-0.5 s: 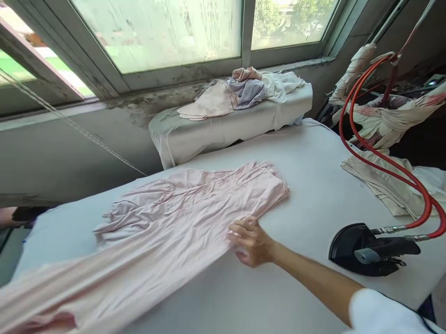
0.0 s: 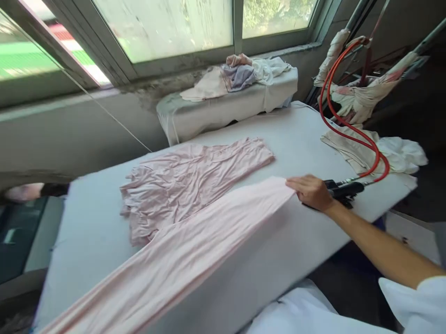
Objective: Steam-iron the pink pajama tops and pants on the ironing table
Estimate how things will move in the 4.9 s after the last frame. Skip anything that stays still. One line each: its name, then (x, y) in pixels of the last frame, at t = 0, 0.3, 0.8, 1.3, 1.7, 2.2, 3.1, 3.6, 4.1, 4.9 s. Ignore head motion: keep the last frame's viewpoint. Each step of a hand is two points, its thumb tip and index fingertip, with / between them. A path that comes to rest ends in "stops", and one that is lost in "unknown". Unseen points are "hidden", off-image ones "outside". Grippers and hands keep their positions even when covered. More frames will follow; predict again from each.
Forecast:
black steam iron: (338, 193) (338, 193) (338, 193) (338, 193) (338, 193) (338, 193) (306, 211) outside (178, 314) (213, 252)
pink pajama pants: (178, 260) (200, 251) (233, 238) (271, 225) (267, 224) (271, 229) (248, 268) (232, 295) (218, 290) (228, 281)
right hand: (294, 190)/(283, 189) (328, 216)/(317, 206) (300, 223)/(304, 220) (307, 220)/(310, 226) (320, 200)/(317, 202) (307, 214)/(312, 219) (299, 203)/(313, 208) outside unknown

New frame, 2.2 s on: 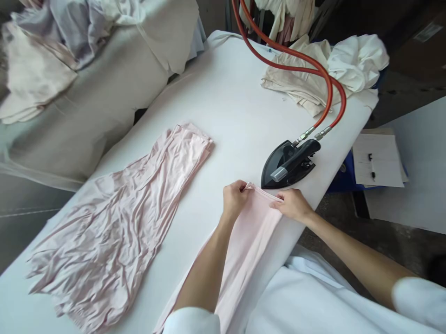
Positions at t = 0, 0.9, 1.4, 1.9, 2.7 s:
black steam iron: (289, 164) (269, 202) outside outside (181, 321)
pink pajama pants: (233, 260) (222, 320) outside outside outside
right hand: (270, 209)/(276, 212) (255, 208)/(273, 202) outside unknown

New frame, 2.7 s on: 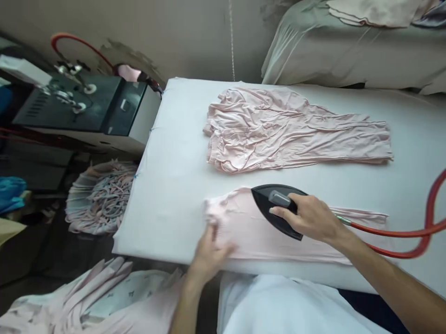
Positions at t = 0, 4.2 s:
black steam iron: (280, 207) (294, 230)
pink pajama pants: (286, 237) (260, 229)
left hand: (229, 245)/(220, 225) (173, 230)/(171, 227)
right hand: (270, 209)/(289, 214) (279, 235)/(300, 237)

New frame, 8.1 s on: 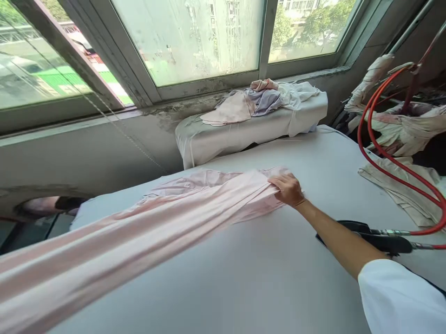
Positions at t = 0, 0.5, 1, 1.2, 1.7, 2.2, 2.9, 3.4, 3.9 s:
pink pajama pants: (143, 237) (178, 289) outside outside outside outside outside outside outside
right hand: (274, 186)/(267, 181) (343, 272)/(330, 262) (297, 240)/(302, 246) (315, 247)/(317, 248) (311, 260)/(314, 262) (331, 280)/(316, 262) unknown

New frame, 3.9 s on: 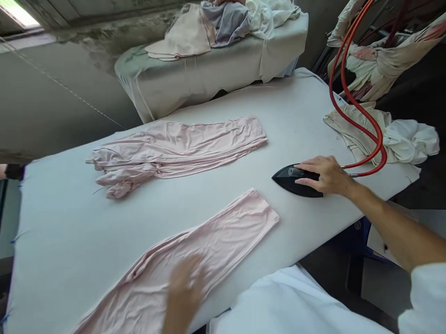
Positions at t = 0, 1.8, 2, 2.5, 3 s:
black steam iron: (301, 180) (199, 283) outside (254, 243) (144, 271)
pink pajama pants: (185, 264) (182, 298) (183, 291) (143, 325) (177, 299)
left hand: (233, 244)/(229, 231) outside outside (121, 290)/(131, 281) (85, 302)/(90, 301)
right hand: (300, 183)/(295, 172) outside/(175, 322) outside (222, 267)/(245, 255) (106, 319)/(138, 290)

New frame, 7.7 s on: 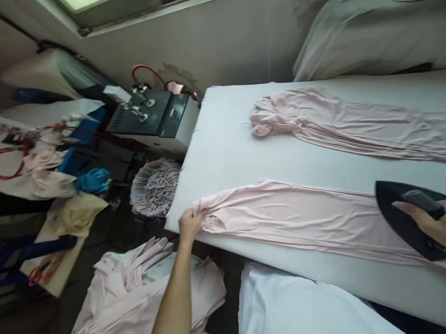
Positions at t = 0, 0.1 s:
black steam iron: (374, 217) (357, 217)
pink pajama pants: (310, 218) (298, 217)

